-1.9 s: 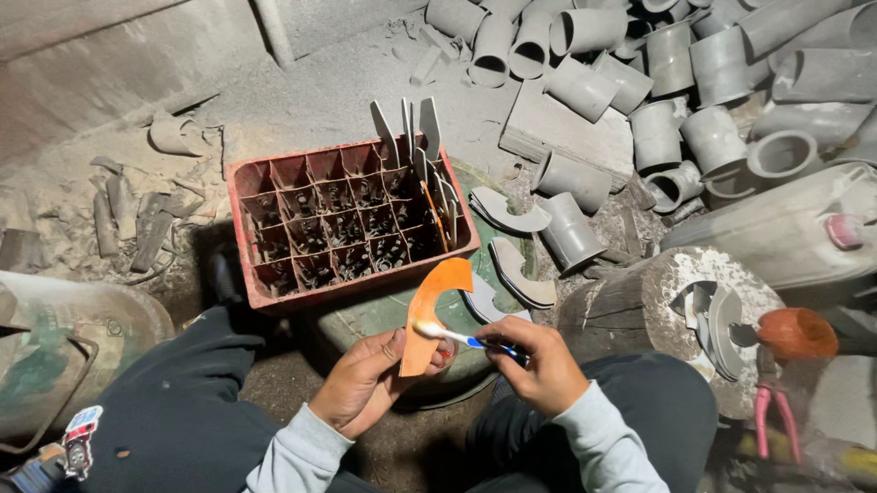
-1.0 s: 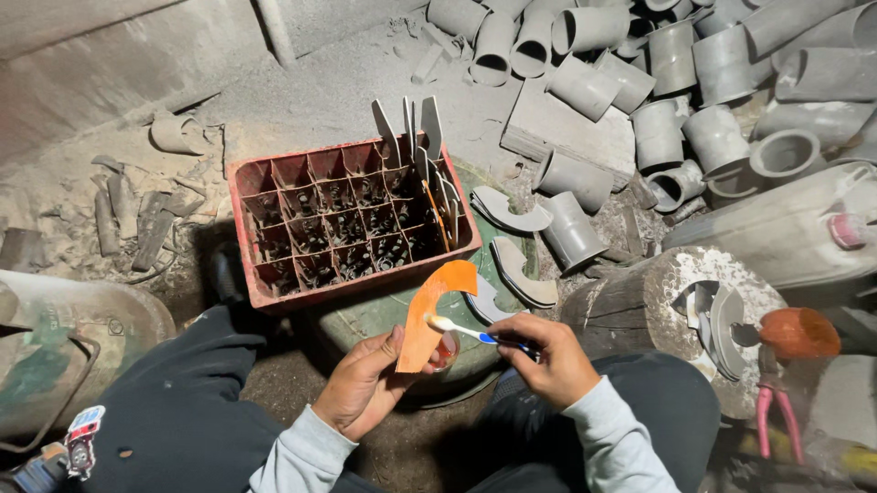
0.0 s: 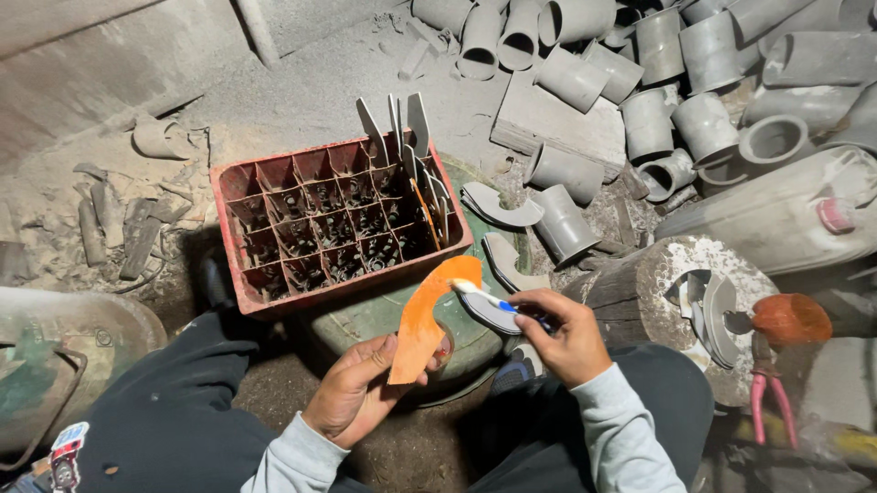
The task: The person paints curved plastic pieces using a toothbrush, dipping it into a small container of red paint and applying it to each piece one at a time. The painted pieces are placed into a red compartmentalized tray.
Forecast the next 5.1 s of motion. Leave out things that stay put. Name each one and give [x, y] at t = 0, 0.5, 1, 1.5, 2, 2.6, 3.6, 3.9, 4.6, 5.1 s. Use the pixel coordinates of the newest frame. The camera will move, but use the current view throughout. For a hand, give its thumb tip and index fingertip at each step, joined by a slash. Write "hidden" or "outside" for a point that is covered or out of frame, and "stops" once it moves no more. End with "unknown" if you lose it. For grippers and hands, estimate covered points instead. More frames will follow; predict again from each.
white and blue toothbrush: [503, 305] [521, 299] [459, 323] [511, 290] [476, 304] [460, 341] [478, 336] [458, 345] [477, 331] [469, 335]
orange curved plastic piece: [418, 312] [411, 308] [380, 307] [455, 342] [390, 317] [392, 315] [408, 324] [422, 330] [402, 314] [404, 322]
left hand: [391, 338]/[428, 347] [387, 336]/[422, 341] [409, 353]/[414, 296] [416, 384]/[413, 305] [372, 346]/[369, 318] [375, 347]/[374, 317] [387, 361]/[388, 339] [396, 365]/[401, 342] [382, 349]/[382, 324] [382, 355]/[382, 333]
right hand: [518, 320]/[511, 302] [532, 311]/[528, 295] [457, 360]/[448, 370] [513, 325]/[509, 333] [496, 325]/[497, 308] [483, 359]/[483, 344] [505, 355]/[497, 335] [496, 357]/[483, 332] [501, 355]/[494, 327] [485, 360]/[487, 339]

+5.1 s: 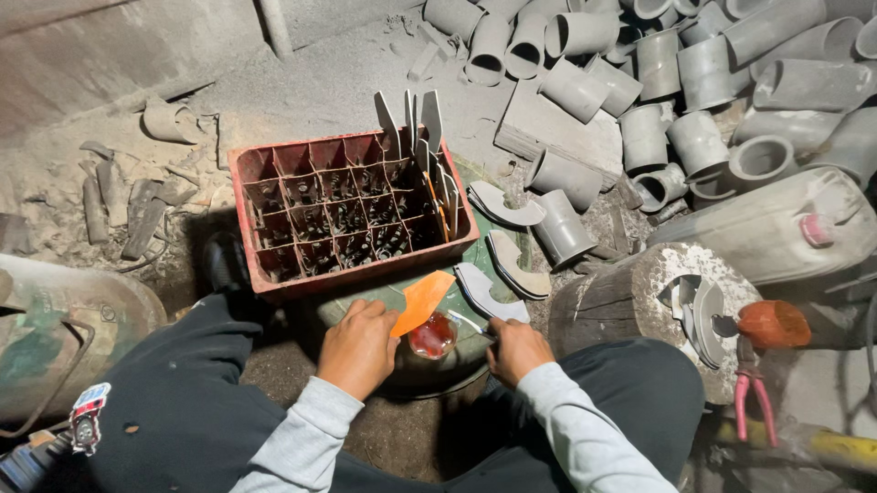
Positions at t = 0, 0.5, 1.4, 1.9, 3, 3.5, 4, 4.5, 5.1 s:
white and blue toothbrush: [476, 327] [484, 358] [490, 309] [524, 299] [505, 309] [558, 265] [505, 298] [464, 326] [483, 338]
orange curved plastic piece: [417, 310] [415, 305] [421, 318] [431, 323] [441, 318] [436, 303] [439, 327] [423, 288] [401, 294]
left hand: [394, 341]/[395, 320] [394, 340]/[393, 315] [396, 351]/[397, 334] [402, 356]/[404, 338] [422, 351]/[422, 326] [417, 331]/[442, 325] [419, 339]/[455, 341] [405, 348]/[417, 328] [394, 332]/[382, 312]
right hand: [491, 352]/[493, 332] [509, 392]/[498, 353] [506, 334]/[494, 312] [536, 328]/[522, 305] [529, 339]/[522, 313] [576, 289]/[570, 268] [526, 324]/[503, 299] [488, 336]/[475, 315] [500, 357]/[499, 334]

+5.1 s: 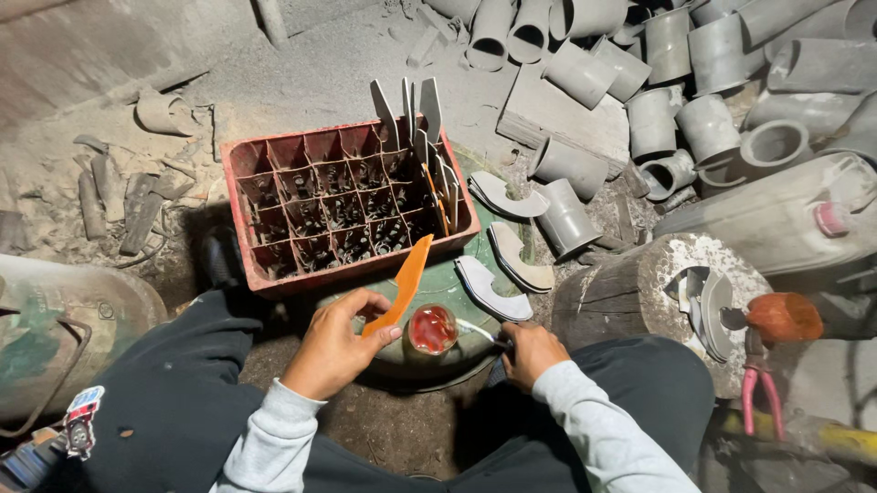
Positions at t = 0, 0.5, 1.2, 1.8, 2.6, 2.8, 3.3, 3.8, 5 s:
white and blue toothbrush: [488, 336] [503, 374] [578, 254] [591, 271] [584, 283] [568, 289] [544, 322] [606, 287] [614, 289]
orange curved plastic piece: [404, 292] [413, 290] [502, 268] [524, 276] [498, 297] [488, 295] [481, 290] [490, 307] [488, 294]
left hand: [397, 331]/[386, 310] [403, 329]/[411, 317] [479, 266]/[510, 280] [502, 271]/[534, 289] [473, 302]/[500, 316] [465, 293]/[493, 315] [459, 285]/[488, 304] [465, 306]/[492, 324] [465, 311]/[492, 315]
right hand: [505, 355]/[504, 331] [527, 380]/[516, 361] [587, 280]/[579, 258] [602, 299]/[591, 277] [596, 312]/[593, 290] [583, 310]/[581, 289] [565, 338]/[558, 316] [612, 314]/[613, 292] [614, 323]/[614, 300]

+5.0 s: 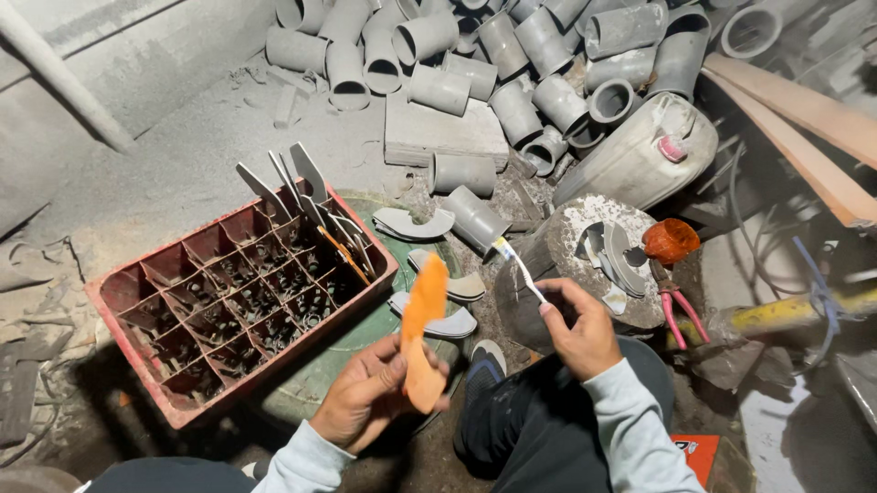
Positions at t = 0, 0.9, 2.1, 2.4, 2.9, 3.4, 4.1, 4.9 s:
white and blue toothbrush: [528, 278] [475, 362] [463, 348] [486, 309] [419, 366] [437, 366] [451, 342] [447, 348]
orange curved plastic piece: [417, 333] [469, 384] [422, 360] [419, 350] [388, 335] [384, 336] [391, 347] [401, 354]
left hand: [400, 360]/[428, 350] [427, 413]/[455, 354] [394, 387]/[400, 357] [388, 383]/[394, 355] [365, 376]/[365, 339] [356, 378]/[363, 342] [362, 386]/[367, 359] [365, 387]/[377, 359]
right hand: [538, 308]/[531, 288] [522, 393]/[507, 361] [500, 353]/[485, 332] [506, 327]/[492, 308] [452, 374]/[428, 355] [460, 380]/[451, 359] [474, 360]/[461, 341] [477, 364]/[458, 343]

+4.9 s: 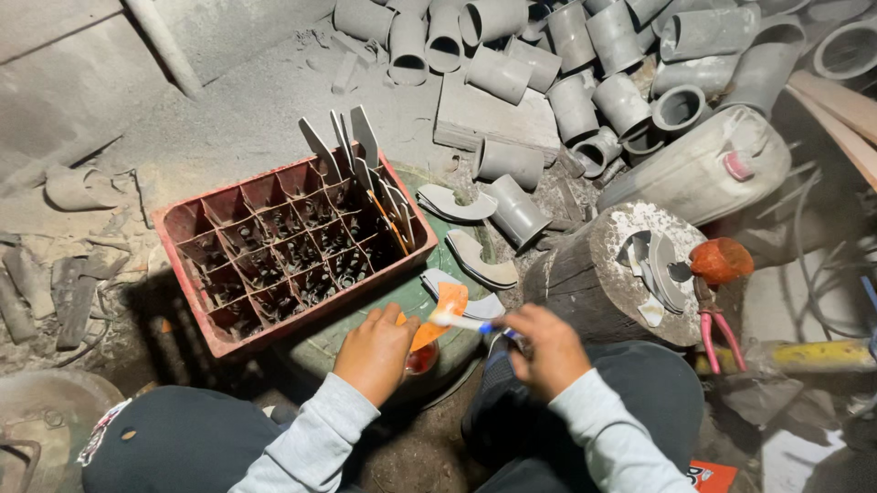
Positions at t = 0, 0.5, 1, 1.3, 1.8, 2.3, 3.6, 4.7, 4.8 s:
white and blue toothbrush: [482, 326] [500, 307] [499, 325] [503, 317] [546, 315] [520, 321] [472, 179] [459, 176] [459, 175]
orange curved plastic piece: [436, 325] [448, 330] [451, 339] [455, 342] [459, 341] [456, 332] [295, 80] hidden hidden
left hand: [397, 349]/[413, 325] [407, 352]/[420, 331] [413, 355]/[430, 332] [410, 361]/[431, 339] [420, 356]/[434, 337] [417, 364]/[433, 333] [338, 137]/[335, 116] [354, 136]/[344, 132] [351, 127]/[347, 127]
right hand: [510, 347]/[494, 323] [526, 323]/[514, 304] [530, 335]/[514, 316] [537, 329]/[522, 310] [568, 325]/[554, 308] [547, 334]/[537, 318] [496, 202]/[488, 186] [486, 202]/[479, 182] [486, 200]/[479, 180]

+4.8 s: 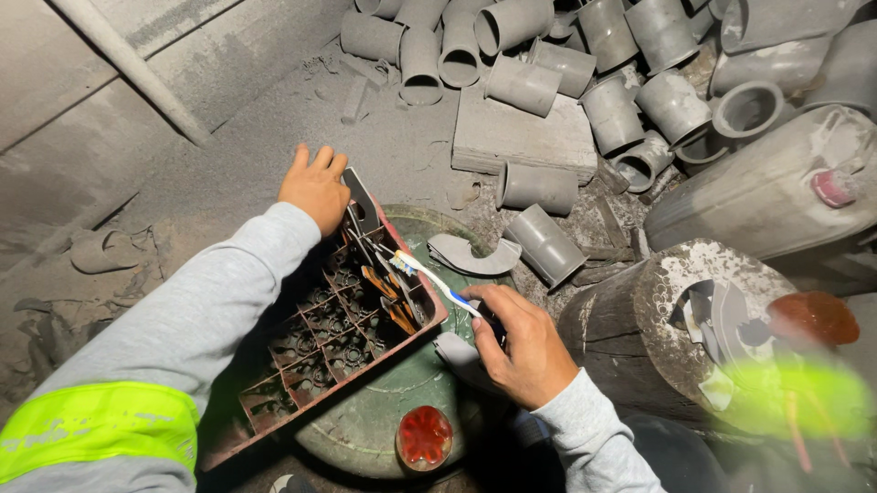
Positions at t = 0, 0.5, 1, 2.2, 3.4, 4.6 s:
white and blue toothbrush: [444, 289] [451, 288] [564, 245] [566, 317] [446, 433] [481, 478]
white curved plastic piece: [462, 359] [462, 359] [462, 359] [497, 369] [370, 447] [373, 442]
left hand: [337, 199]/[334, 196] [305, 213]/[314, 183] [429, 418]/[435, 397] [466, 418]/[468, 369] [338, 477]/[364, 439] [343, 470]/[367, 443]
right hand: [478, 320]/[468, 293] [484, 320]/[472, 291] [589, 292]/[583, 268] [560, 342]/[569, 333] [476, 452]/[468, 425] outside/[501, 472]

